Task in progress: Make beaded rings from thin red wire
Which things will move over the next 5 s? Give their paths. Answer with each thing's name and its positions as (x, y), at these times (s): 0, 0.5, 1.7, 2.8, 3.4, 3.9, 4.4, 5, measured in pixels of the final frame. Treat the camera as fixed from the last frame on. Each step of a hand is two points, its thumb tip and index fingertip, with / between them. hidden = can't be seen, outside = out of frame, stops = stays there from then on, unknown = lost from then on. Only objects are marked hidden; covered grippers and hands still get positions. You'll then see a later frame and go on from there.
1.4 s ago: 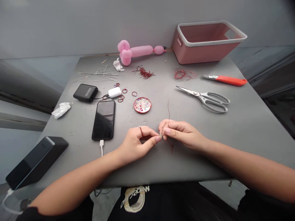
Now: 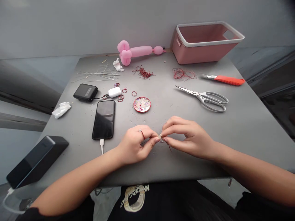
left hand: (158, 139)/(158, 143) (160, 144)/(157, 149) (157, 141)/(155, 146) (155, 138)/(154, 143) (157, 139)/(156, 143) (158, 139)/(156, 144) (157, 140)/(156, 146) (162, 143)/(160, 150)
right hand: (164, 139)/(161, 139) (168, 143)/(165, 149) (160, 137)/(166, 143) (164, 135)/(159, 134) (162, 136)/(164, 142) (164, 135)/(162, 138) (163, 137)/(165, 142) (167, 139)/(166, 142)

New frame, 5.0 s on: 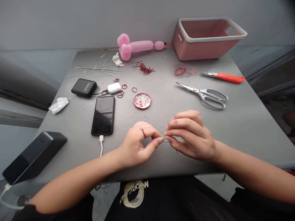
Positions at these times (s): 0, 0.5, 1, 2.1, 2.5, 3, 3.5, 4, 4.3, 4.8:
thin red wire with beads: (164, 136) (164, 135) (164, 137) (164, 135) (162, 136) (163, 141) (162, 144) (164, 141) (163, 139) (164, 137)
left hand: (163, 139)/(160, 146) (163, 138)/(163, 136) (164, 139)/(163, 139) (165, 137)/(159, 138) (169, 135)/(158, 137) (173, 144)/(160, 140) (170, 142)/(160, 140) (169, 137)/(158, 138) (168, 135)/(157, 137) (161, 137)/(158, 140)
right hand: (168, 135)/(167, 138) (169, 134)/(168, 138) (167, 137)/(165, 142) (163, 134)/(167, 135) (165, 137)/(167, 143) (168, 141)/(166, 145) (165, 144)/(165, 147) (167, 138)/(167, 141) (167, 137)/(167, 144) (163, 140)/(168, 143)

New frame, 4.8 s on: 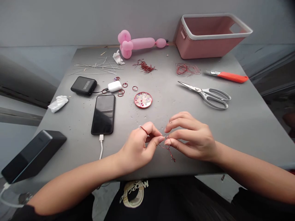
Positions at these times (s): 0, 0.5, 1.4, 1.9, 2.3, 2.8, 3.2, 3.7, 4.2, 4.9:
left hand: (162, 137)/(159, 140) (158, 139)/(159, 145) (165, 140)/(165, 137) (164, 141)/(166, 142) (166, 139)/(163, 140) (162, 137)/(160, 141) (164, 141)/(160, 146) (160, 140)/(159, 144) (161, 136)/(157, 140) (160, 137)/(157, 141)
right hand: (164, 140)/(170, 143) (168, 154)/(167, 150) (168, 137)/(170, 139) (169, 141)/(169, 144) (167, 134)/(169, 141) (167, 132)/(167, 136) (166, 136)/(168, 138) (165, 135)/(167, 142) (170, 128)/(171, 128) (166, 131)/(164, 136)

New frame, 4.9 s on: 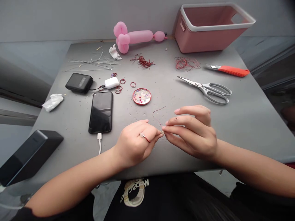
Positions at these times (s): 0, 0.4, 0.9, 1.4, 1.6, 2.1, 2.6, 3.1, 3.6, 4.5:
thin red wire with beads: (163, 132) (163, 132) (163, 131) (164, 131) (163, 134) (163, 131) (163, 136) (164, 134) (168, 139) (161, 126)
left hand: (160, 134)/(157, 139) (153, 129)/(156, 136) (161, 132)/(157, 137) (162, 133)/(159, 142) (160, 133)/(156, 141) (159, 133)/(157, 141) (159, 138)/(156, 145) (159, 135)/(157, 142) (162, 139)/(159, 148) (159, 130)/(157, 136)
right hand: (166, 128)/(165, 133) (164, 132)/(164, 137) (165, 130)/(166, 133) (167, 130)/(162, 135) (170, 136)/(164, 138) (166, 131)/(165, 132) (166, 132)/(165, 137) (163, 130)/(168, 139) (169, 121)/(169, 121) (165, 126)/(161, 125)

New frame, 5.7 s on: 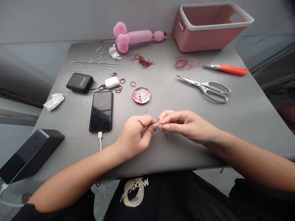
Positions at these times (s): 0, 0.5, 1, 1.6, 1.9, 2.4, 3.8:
thin red wire with beads: (160, 125) (161, 129) (164, 130) (163, 128) (163, 129) (160, 125) (160, 127)
left hand: (155, 126)/(156, 133) (157, 129)/(155, 136) (160, 134)/(158, 140) (159, 132)/(156, 139) (159, 133)/(157, 138) (157, 129)/(155, 134) (157, 129)/(156, 136)
right hand: (162, 128)/(160, 131) (165, 128)/(160, 130) (167, 125)/(164, 134) (165, 127)/(167, 132) (163, 126)/(168, 134) (163, 125)/(162, 123) (163, 127)/(159, 127)

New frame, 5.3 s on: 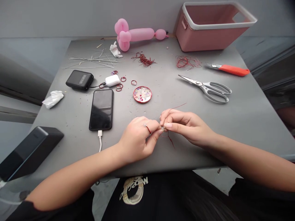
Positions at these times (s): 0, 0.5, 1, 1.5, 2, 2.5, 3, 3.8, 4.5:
thin red wire with beads: (164, 128) (164, 129) (164, 129) (162, 123) (161, 122) (161, 125) (162, 125) stops
right hand: (164, 126)/(166, 134) (169, 116)/(172, 118) (186, 101)/(185, 107) (164, 125)/(163, 125) (164, 125)/(160, 127) (164, 127)/(162, 124) (166, 124)/(161, 126) (167, 125)/(164, 125) (166, 128)/(166, 133)

